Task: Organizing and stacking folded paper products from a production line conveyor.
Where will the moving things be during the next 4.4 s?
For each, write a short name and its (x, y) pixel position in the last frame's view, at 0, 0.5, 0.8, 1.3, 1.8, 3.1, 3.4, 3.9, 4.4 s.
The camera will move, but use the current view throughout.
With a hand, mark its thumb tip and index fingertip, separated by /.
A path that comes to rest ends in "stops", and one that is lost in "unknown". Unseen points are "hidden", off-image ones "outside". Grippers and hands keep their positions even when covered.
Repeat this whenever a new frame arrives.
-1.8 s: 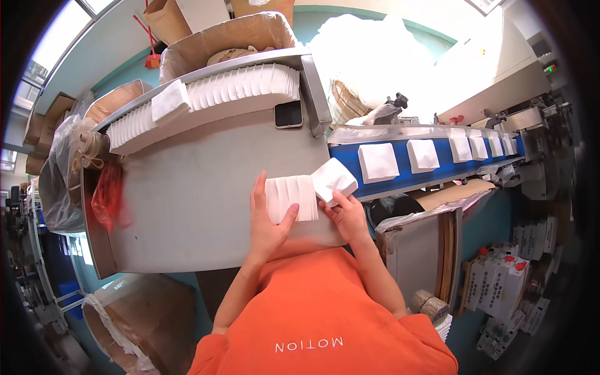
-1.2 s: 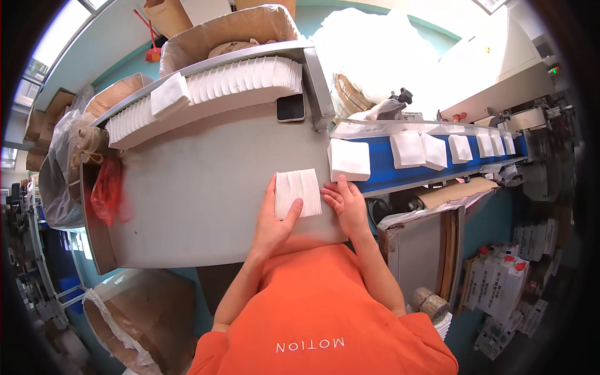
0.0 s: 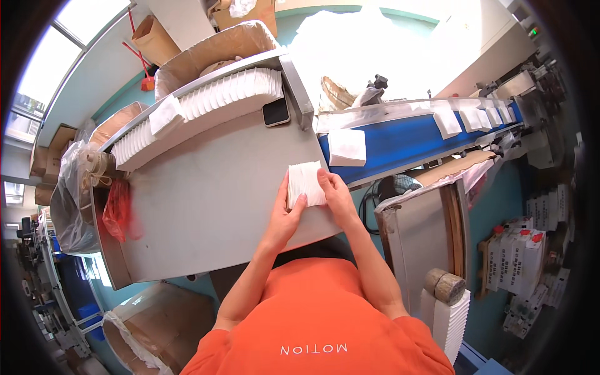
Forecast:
short stack of folded white paper: (306, 184) (300, 177) (329, 153) hidden hidden hidden hidden hidden hidden
long row of folded white paper: (450, 323) (450, 323) (450, 323) (450, 323) (444, 328) (229, 215) (217, 206) (229, 202) (233, 201)
tape-wrapped cylindrical weight: (444, 286) (444, 286) (444, 286) (451, 278) (422, 291) stops
left hand: (304, 195)/(288, 174) (298, 184)/(291, 169) (323, 173)/(334, 154) (432, 280)/(457, 256) (445, 286)/(446, 272) (165, 239)/(159, 226) (139, 237)/(133, 235) (149, 223)/(133, 225) (152, 223)/(137, 224)
right hand: (321, 171)/(319, 176) (318, 176)/(317, 172) (333, 202)/(333, 199) (440, 374)/outside (441, 369)/(446, 368) (287, 216)/(308, 195) (303, 177)/(301, 180) (312, 174)/(308, 177) (307, 176)/(305, 178)

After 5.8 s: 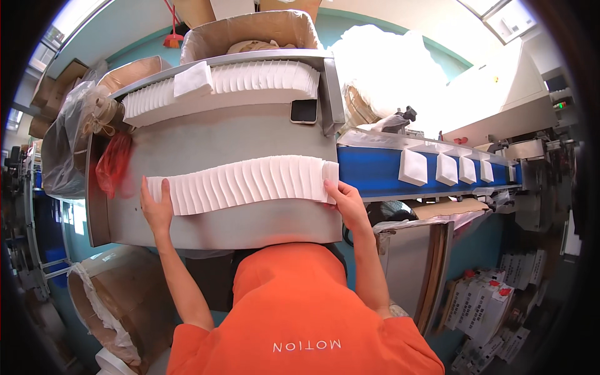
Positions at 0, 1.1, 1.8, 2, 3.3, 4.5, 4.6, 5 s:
long row of folded white paper: (243, 183) (246, 179) (242, 179) (250, 179) (248, 181) (255, 179) stops
right hand: (328, 184)/(322, 186) (335, 170)/(325, 174) (328, 190)/(321, 187) (347, 175)/(338, 174) (320, 179)/(314, 179) (321, 178)/(313, 179) (326, 194)/(320, 190) (318, 178)/(313, 179)

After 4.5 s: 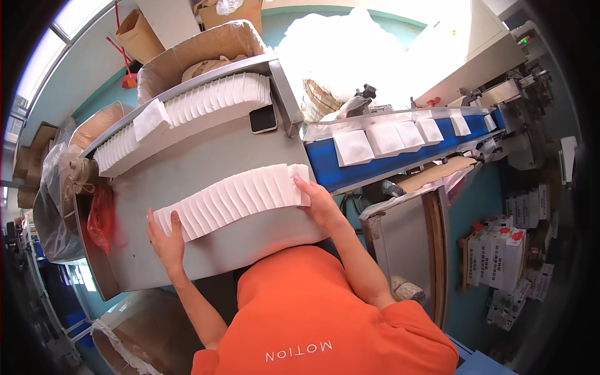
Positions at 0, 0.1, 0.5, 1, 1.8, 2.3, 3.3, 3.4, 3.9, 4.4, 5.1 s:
long row of folded white paper: (233, 199) (230, 200) (231, 199) (236, 198) (237, 196) (243, 195) (246, 196) (253, 196) (247, 197) (247, 196) (258, 196)
left hand: (173, 212)/(149, 209) (174, 212)/(150, 208) (180, 210)/(155, 204) (189, 208)/(161, 200) (192, 207)/(166, 197) (199, 205)/(171, 195) (217, 206)/(183, 192) (223, 207)/(187, 191) (227, 206)/(188, 189) (228, 205)/(189, 188) (251, 205)/(211, 182)
right hand: (297, 181)/(290, 183) (306, 194)/(301, 191) (293, 181)/(290, 183) (294, 178)/(291, 181) (292, 168)/(292, 170) (316, 173)/(309, 177) (317, 178)/(312, 178) (315, 171)/(311, 173) (319, 172)/(312, 175) (313, 181)/(308, 181) (314, 173)/(308, 179)

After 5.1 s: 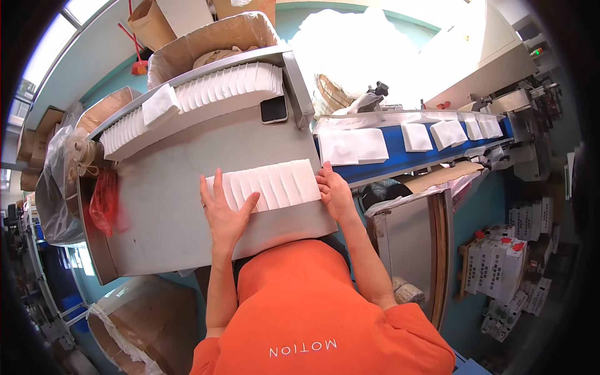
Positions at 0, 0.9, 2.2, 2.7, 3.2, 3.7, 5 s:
long row of folded white paper: (264, 187) (259, 188) (270, 182) (279, 181) (242, 180) (285, 182) (282, 178)
left hand: (256, 195)/(217, 170) (275, 194)/(234, 166) (290, 196)/(265, 163) (291, 197)/(274, 165) (264, 193)/(243, 162) (295, 195)/(255, 163) (298, 192)/(258, 165)
right hand: (322, 166)/(315, 173) (303, 180)/(294, 183) (290, 176)/(293, 175) (295, 176)/(297, 178) (305, 169)/(300, 170) (307, 172)/(300, 177) (294, 175)/(293, 176)

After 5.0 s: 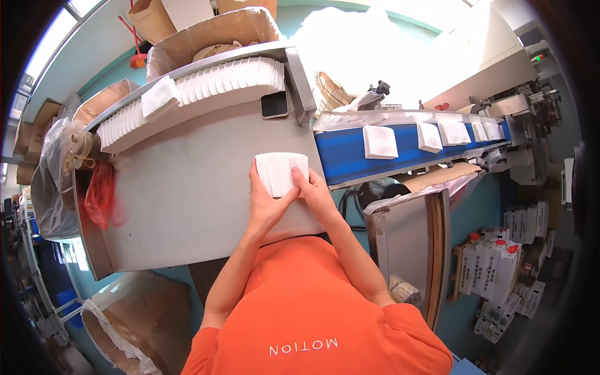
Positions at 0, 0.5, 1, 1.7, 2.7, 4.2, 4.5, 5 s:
long row of folded white paper: (281, 173) (296, 174) (296, 171) (271, 173) (287, 175) hidden hidden hidden
tape-wrapped cylindrical weight: (404, 291) (404, 291) (404, 291) (404, 291) (404, 291) (404, 291) (415, 289) (421, 328)
leaning row of folded white paper: hidden hidden hidden hidden hidden (421, 371) (421, 371) (418, 353)
left hand: (298, 188)/(257, 161) (299, 186)/(273, 161) (296, 182)/(283, 158) (259, 180)/(269, 167) (282, 191)/(281, 165) (379, 265)/(381, 239) (409, 278)/(418, 255) (407, 317)/(423, 306)
right hand: (294, 171)/(292, 172) (306, 166)/(303, 169) (299, 169)/(302, 169) (314, 176)/(317, 177) (305, 185)/(321, 154) (340, 371)/(342, 371) outside (420, 337)/(426, 332)

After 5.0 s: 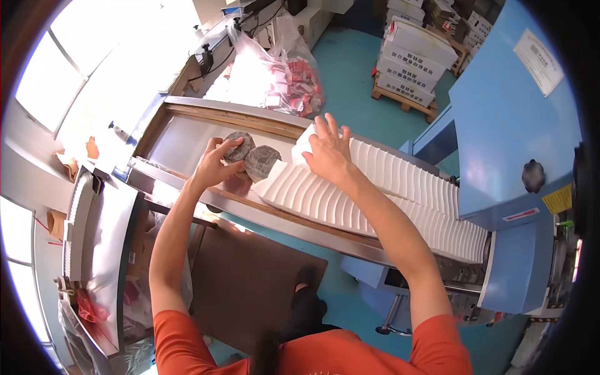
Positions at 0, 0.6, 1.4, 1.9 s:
tape-wrapped cylindrical weight: (237, 149) (241, 143) (259, 134) (257, 134)
leaning row of folded white paper: (375, 167) (365, 162) (354, 162) (357, 165)
left hand: (239, 165)/(236, 141) (239, 162)/(255, 141) (258, 156)/(275, 131) (254, 154)/(271, 129)
right hand: (307, 155)/(311, 144) (300, 145)/(301, 140) (291, 135)/(290, 127) (297, 130)/(297, 129)

